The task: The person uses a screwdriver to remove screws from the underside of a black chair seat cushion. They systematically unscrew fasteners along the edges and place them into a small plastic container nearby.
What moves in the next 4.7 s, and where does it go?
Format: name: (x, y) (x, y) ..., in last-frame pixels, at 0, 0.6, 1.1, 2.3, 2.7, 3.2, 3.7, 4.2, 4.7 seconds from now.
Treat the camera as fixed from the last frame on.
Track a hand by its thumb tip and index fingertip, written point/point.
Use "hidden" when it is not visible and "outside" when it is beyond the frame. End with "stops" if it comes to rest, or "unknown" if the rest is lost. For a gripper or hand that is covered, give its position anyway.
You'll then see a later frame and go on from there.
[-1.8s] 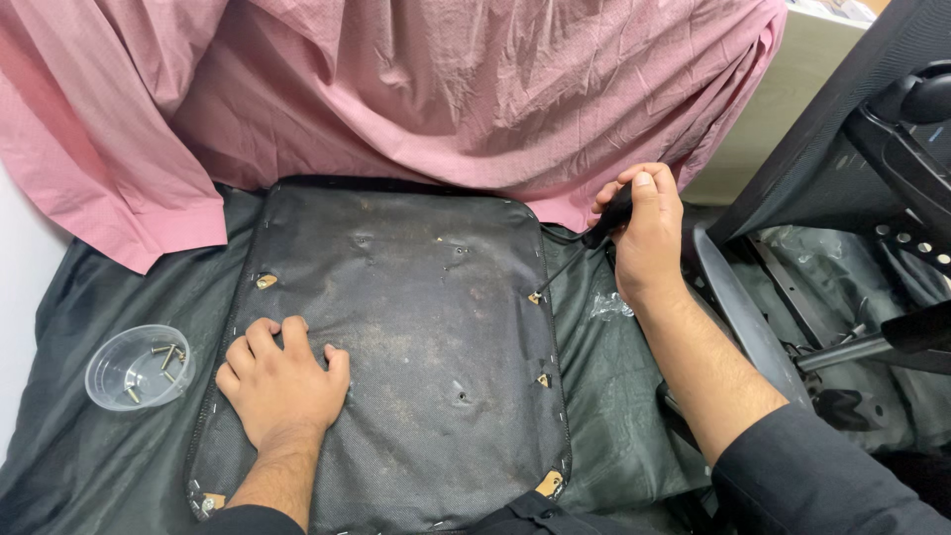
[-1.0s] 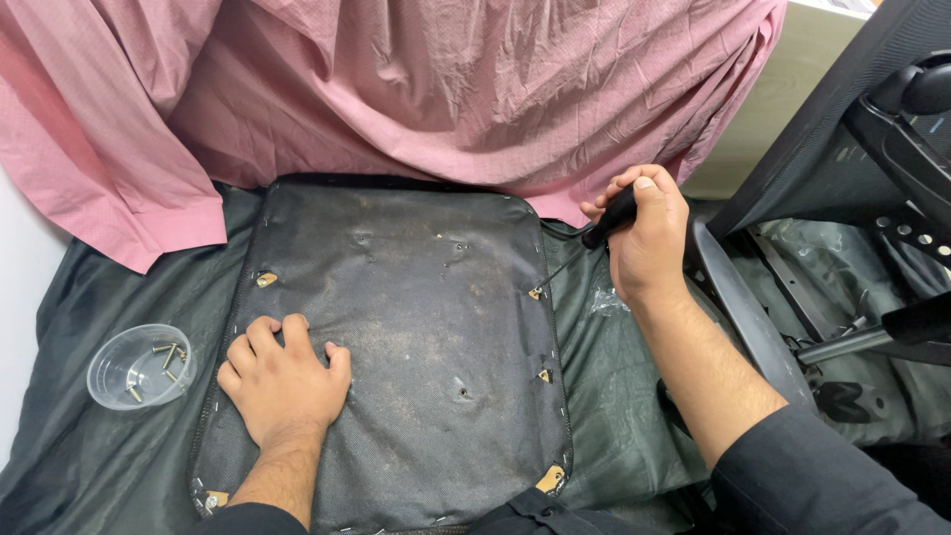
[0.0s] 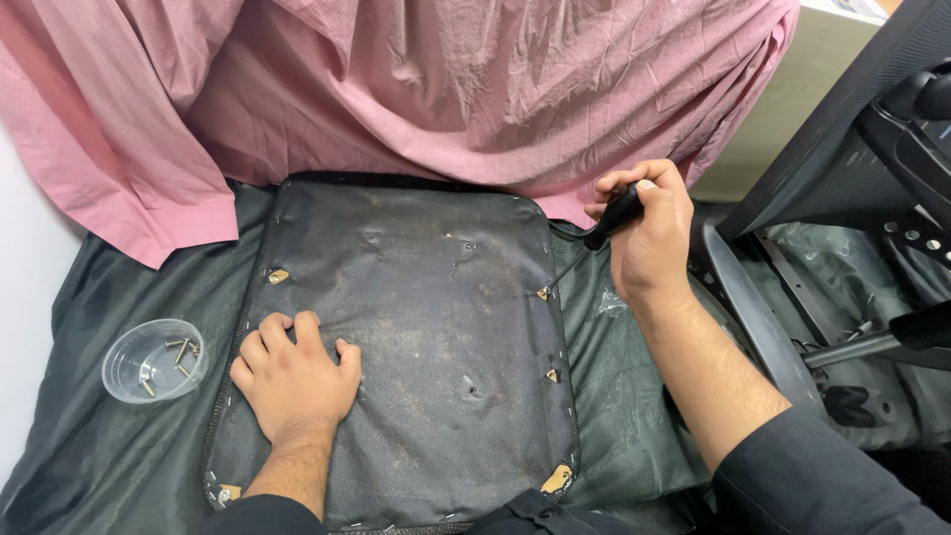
right hand: (646, 185)/(629, 179) (641, 165)/(636, 172) (655, 164)/(636, 169) (651, 172)/(627, 184) (651, 175)/(641, 182) (655, 168)/(629, 183) (630, 169)/(623, 179) (654, 158)/(626, 174) (648, 168)/(644, 173)

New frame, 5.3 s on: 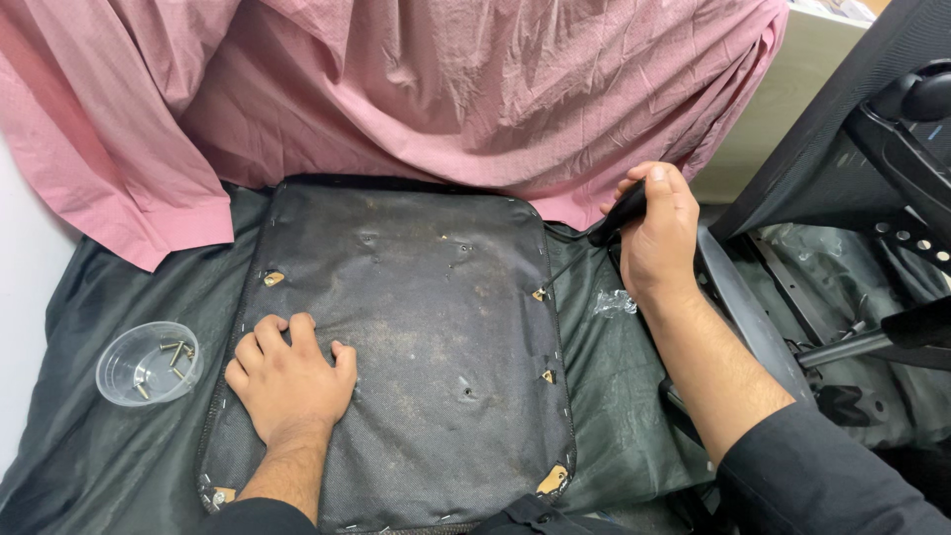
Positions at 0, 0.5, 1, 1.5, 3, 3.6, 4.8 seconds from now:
left hand: (334, 349)/(302, 332) (332, 348)/(304, 335) (334, 349)/(304, 335) (334, 349)/(304, 331) (333, 349)/(302, 330) (362, 362)/(312, 320) (362, 365)/(317, 327)
right hand: (659, 167)/(635, 174) (663, 169)/(641, 180) (640, 171)/(635, 172) (640, 166)/(631, 161) (657, 172)/(632, 173) (659, 178)/(639, 180) (663, 178)/(639, 182)

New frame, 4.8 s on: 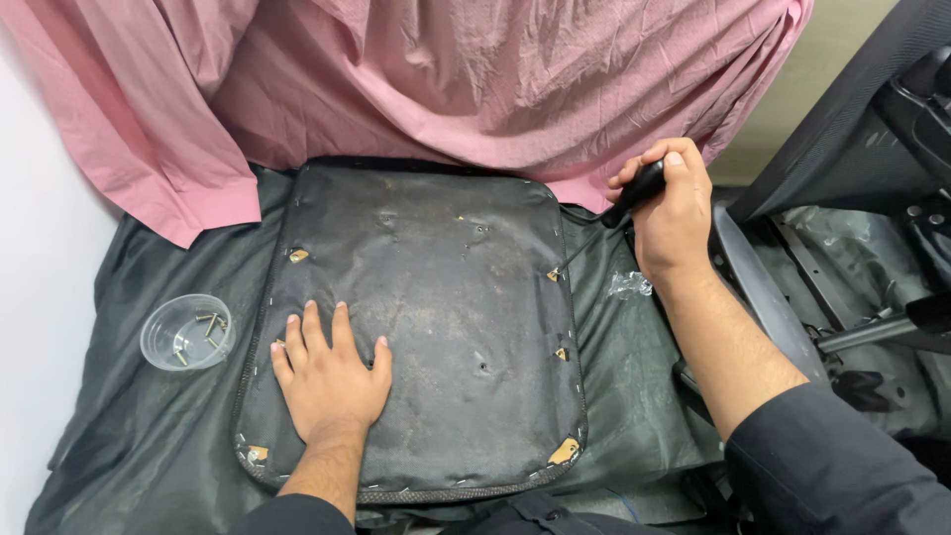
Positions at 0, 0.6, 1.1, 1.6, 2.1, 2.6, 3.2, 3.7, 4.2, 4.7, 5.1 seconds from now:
right hand: (675, 152)/(650, 157) (657, 148)/(648, 163) (679, 132)/(656, 134) (676, 134)/(653, 162) (667, 132)/(637, 147) (674, 128)/(644, 141) (664, 133)/(650, 151) (661, 132)/(628, 149) (654, 135)/(636, 140) (689, 143)/(665, 141) (691, 147)/(671, 153)

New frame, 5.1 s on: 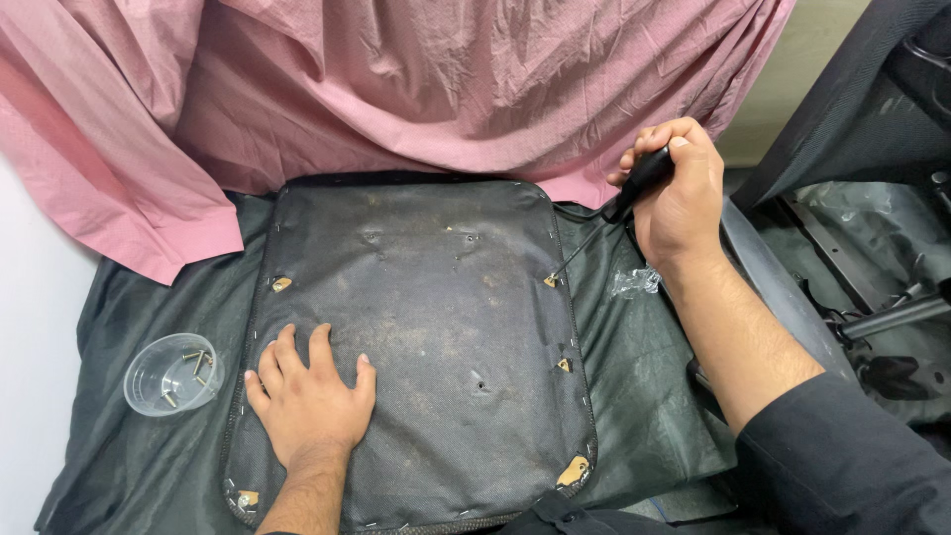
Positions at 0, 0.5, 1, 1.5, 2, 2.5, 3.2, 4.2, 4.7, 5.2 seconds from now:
black-handled screwdriver: (617, 207) (600, 212) (609, 209) (614, 212) (612, 204) (605, 202) (609, 216) (618, 210) (606, 210) (596, 209)
right hand: (677, 138)/(657, 146) (628, 142)/(611, 154) (667, 129)/(636, 140) (665, 132)/(655, 148) (677, 125)/(649, 132) (634, 136)/(636, 122) (670, 139)/(640, 157) (644, 151)/(660, 143) (635, 152)/(639, 152) (652, 151)/(624, 141)

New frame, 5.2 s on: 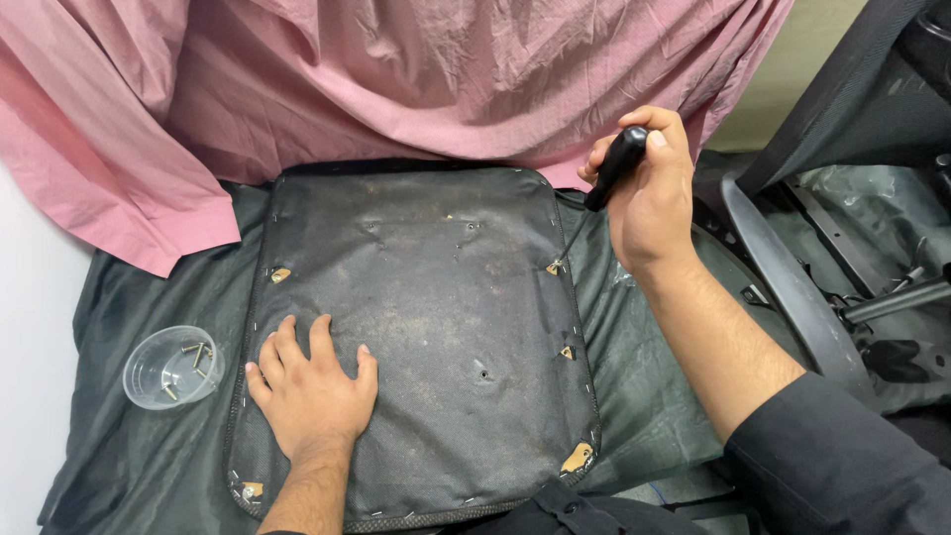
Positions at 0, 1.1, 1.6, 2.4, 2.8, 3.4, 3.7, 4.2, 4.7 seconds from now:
black-handled screwdriver: (599, 195) (628, 188) (622, 194) (620, 194) (616, 191) (628, 200) (623, 199) (623, 197) (624, 191)
right hand: (658, 134)/(629, 124) (706, 103)/(670, 119) (679, 104)/(664, 125) (674, 107)/(649, 134) (680, 108)/(656, 119) (732, 104)/(665, 140) (667, 117)/(663, 138) (681, 123)/(645, 127) (690, 117)/(649, 118)

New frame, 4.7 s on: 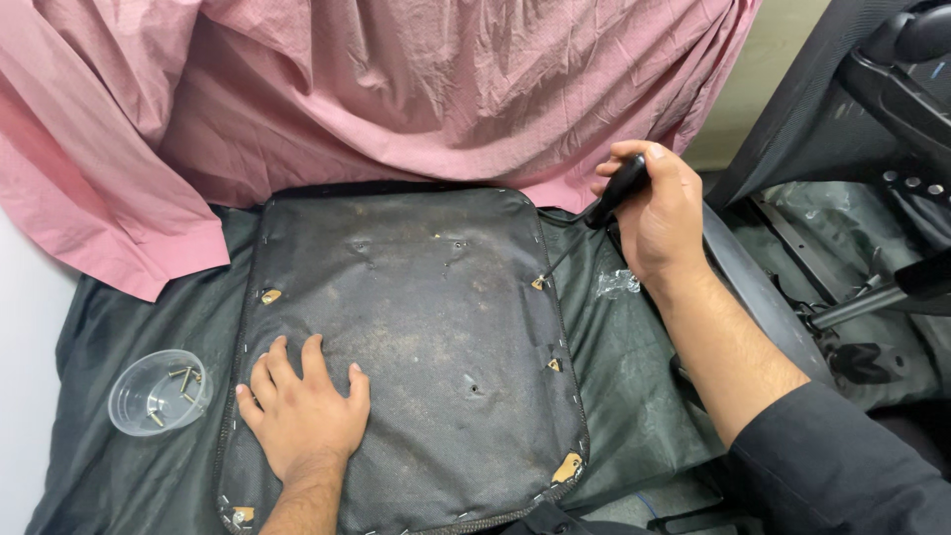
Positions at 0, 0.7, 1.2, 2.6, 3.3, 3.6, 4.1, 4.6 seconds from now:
right hand: (656, 146)/(621, 147) (659, 153)/(629, 169) (650, 141)/(615, 175) (633, 148)/(598, 156) (614, 143)/(607, 157) (633, 144)/(620, 151) (660, 152)/(633, 153) (671, 150)/(651, 152)

